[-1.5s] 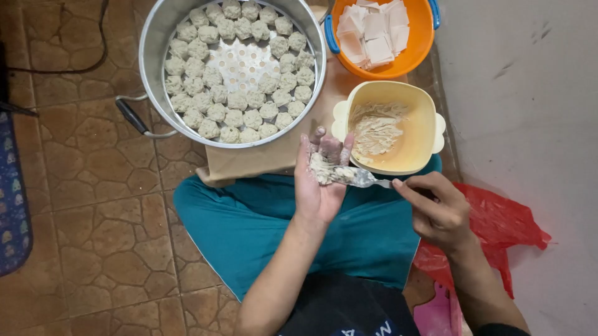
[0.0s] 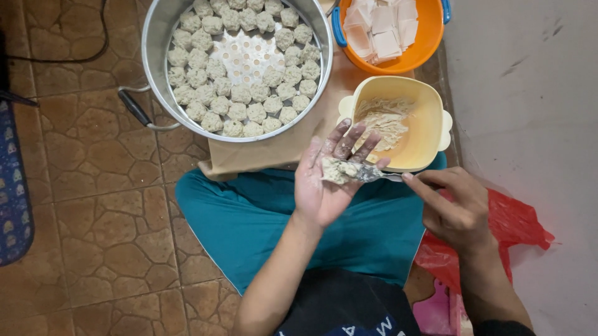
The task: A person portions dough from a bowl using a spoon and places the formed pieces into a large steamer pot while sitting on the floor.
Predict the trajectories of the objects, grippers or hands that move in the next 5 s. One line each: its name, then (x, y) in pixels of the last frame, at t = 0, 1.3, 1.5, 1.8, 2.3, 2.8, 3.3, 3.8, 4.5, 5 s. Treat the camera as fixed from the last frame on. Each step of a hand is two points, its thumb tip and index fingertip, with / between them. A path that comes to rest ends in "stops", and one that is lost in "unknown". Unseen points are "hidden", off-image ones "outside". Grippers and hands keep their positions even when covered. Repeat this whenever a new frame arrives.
metal fork with black handle: (391, 176) (397, 178) (398, 180) (389, 183) (436, 132) (419, 116) (395, 114) (434, 115) (398, 120) (399, 110)
pale dough ball: (336, 171) (334, 174) (335, 171) (334, 169) (332, 149) stops
left hand: (315, 140)/(346, 122) (313, 138)/(345, 120) (329, 141)/(340, 123) (325, 142)/(337, 128) (321, 124)/(339, 115) (322, 127)/(342, 114) (322, 127)/(342, 115) (322, 128)/(342, 115) (316, 130)/(340, 115) (318, 129)/(339, 115)
right hand: (429, 182)/(406, 175) (432, 181)/(417, 176) (427, 190)/(418, 179) (428, 187)/(402, 185) (452, 138)/(453, 141) (430, 124)/(437, 131) (408, 120)/(406, 123) (446, 114)/(452, 121) (408, 122)/(414, 119) (406, 117)/(404, 119)

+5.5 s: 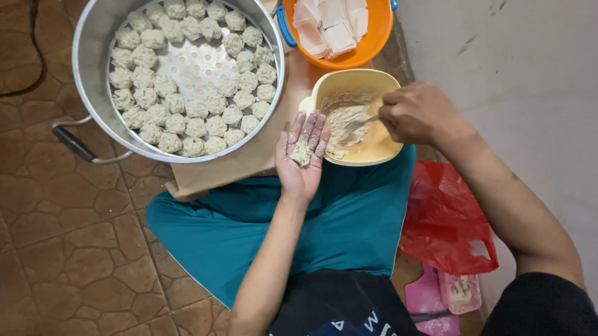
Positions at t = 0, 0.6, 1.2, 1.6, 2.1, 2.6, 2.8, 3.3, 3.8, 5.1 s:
metal fork with black handle: (374, 119) (364, 134) (374, 134) (362, 133) (372, 127) (389, 123) (363, 151) (345, 159) (355, 163) (364, 169)
pale dough ball: (300, 153) (303, 155) (303, 155) (303, 155) (300, 154) (299, 157) (306, 162) (301, 169) (304, 169) (304, 182)
left hand: (284, 132)/(303, 115) (286, 134)/(303, 114) (286, 134)/(302, 114) (286, 135)/(302, 114) (281, 136)/(298, 115) (277, 136)/(299, 118) (279, 141)/(307, 118) (292, 146)/(307, 126) (288, 143)/(306, 125) (302, 169)/(299, 139)
right hand: (381, 115)/(394, 118) (374, 127)/(387, 133) (385, 126)/(396, 130) (367, 127)/(375, 135) (383, 124)/(376, 127) (398, 126)/(392, 121) (373, 149)/(364, 149) (362, 159)/(353, 152) (370, 160)/(363, 151) (381, 169)/(378, 156)

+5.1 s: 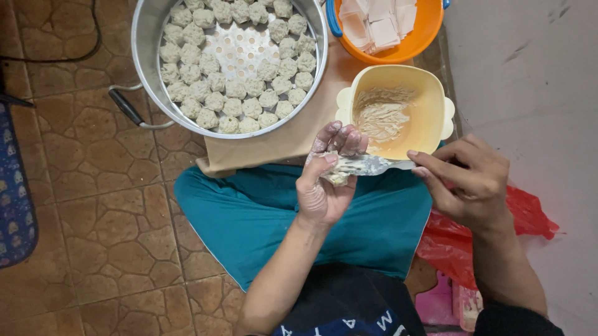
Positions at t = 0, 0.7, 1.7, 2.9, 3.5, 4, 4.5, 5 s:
metal fork with black handle: (398, 164) (388, 166) (390, 170) (397, 170) (390, 173) (385, 174) (402, 174) (392, 175)
pale dough ball: (336, 170) (339, 172) (334, 166) (322, 164) (332, 169) (325, 170) (326, 167) (333, 168)
left hand: (336, 156)/(337, 127) (338, 161)/(340, 124) (338, 139)/(363, 129) (320, 133)/(330, 109) (331, 133)/(359, 119) (332, 143)/(337, 113) (326, 140)/(330, 114) (332, 136)/(355, 116)
right hand: (416, 166)/(415, 152) (401, 165)/(397, 159) (407, 165)/(406, 160) (417, 171)/(412, 162) (408, 170)/(406, 163) (402, 180)/(398, 165) (421, 182)/(419, 168) (405, 177)/(408, 167)

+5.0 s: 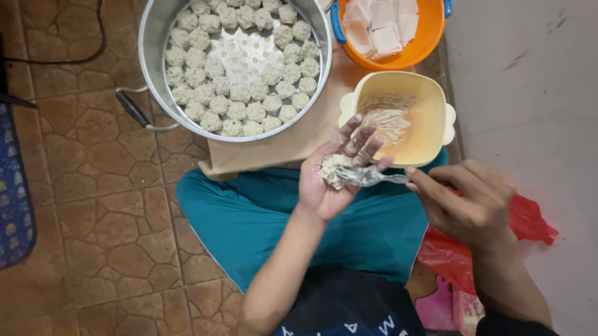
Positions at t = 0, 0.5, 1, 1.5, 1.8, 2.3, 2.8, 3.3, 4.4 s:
metal fork with black handle: (394, 178) (411, 155) (435, 116) (425, 104) (409, 105) (417, 103) (418, 100) (431, 106) (438, 99)
pale dough ball: (335, 171) (329, 160) (339, 158) stops
left hand: (335, 140)/(358, 120) (323, 130)/(331, 115) (333, 132)/(348, 120) (330, 129)/(347, 115) (327, 127)/(344, 113) (330, 128)/(348, 114) stops
right hand: (408, 180)/(410, 170) (441, 165)/(439, 162) (447, 125)/(449, 125) (442, 106)/(446, 109) (420, 108)/(424, 110) (433, 105)/(439, 113) (432, 108)/(434, 115) (444, 117)/(443, 114) (450, 104)/(456, 107)

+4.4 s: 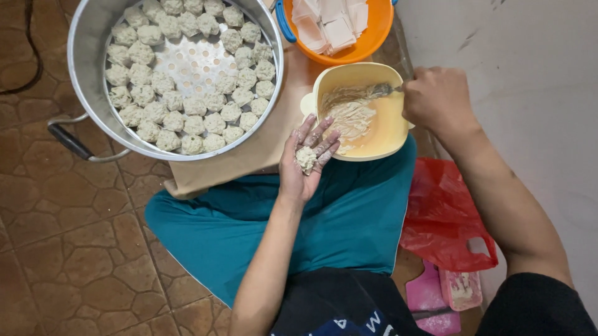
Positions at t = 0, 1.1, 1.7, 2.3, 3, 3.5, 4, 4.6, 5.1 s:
metal fork with black handle: (397, 89) (370, 104) (342, 160) (344, 173) (355, 177) (363, 178) (367, 174) (373, 177) (373, 181)
pale dough ball: (306, 159) (302, 159) (300, 169) (300, 175) (310, 181) (304, 180) (301, 178) (303, 179) (306, 187)
left hand: (294, 131)/(314, 116) (288, 133)/(308, 117) (266, 140)/(300, 120) (280, 144)/(293, 127) (276, 141)/(326, 126) (304, 153)/(305, 133) (282, 160)/(299, 132) (295, 150)/(300, 131) (262, 147)/(307, 126)
right hand: (410, 93)/(415, 95) (382, 103)/(391, 109) (368, 167)/(348, 160) (377, 168)/(356, 170) (394, 167)/(369, 169) (405, 173)/(382, 174) (416, 170)/(385, 170) (407, 183)/(394, 174) (416, 175)/(392, 177)

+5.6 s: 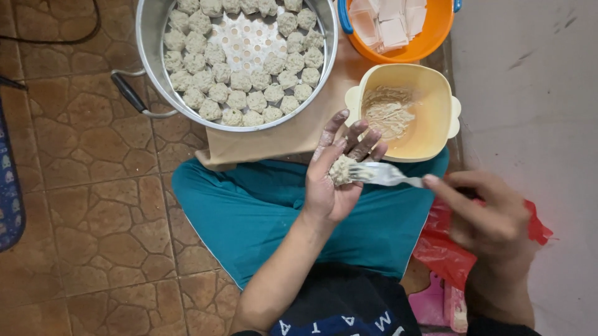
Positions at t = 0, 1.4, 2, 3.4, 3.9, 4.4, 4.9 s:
metal fork with black handle: (411, 181) (418, 184) (447, 121) (411, 135) (400, 127) (427, 124) (378, 157)
pale dough ball: (341, 170) (341, 172) (337, 153) (335, 149) (340, 147) (332, 146) (333, 156)
left hand: (344, 142)/(345, 116) (342, 147)/(341, 124) (325, 123)/(339, 116) (325, 126)/(338, 112) (330, 126)/(340, 109) (318, 124)/(331, 109) (324, 130)/(339, 117)
right hand: (464, 185)/(429, 179) (472, 190)/(438, 183) (469, 123)/(466, 126) (423, 126)/(440, 132) (412, 120)/(417, 130) (446, 124)/(442, 126) (408, 163)/(390, 151)

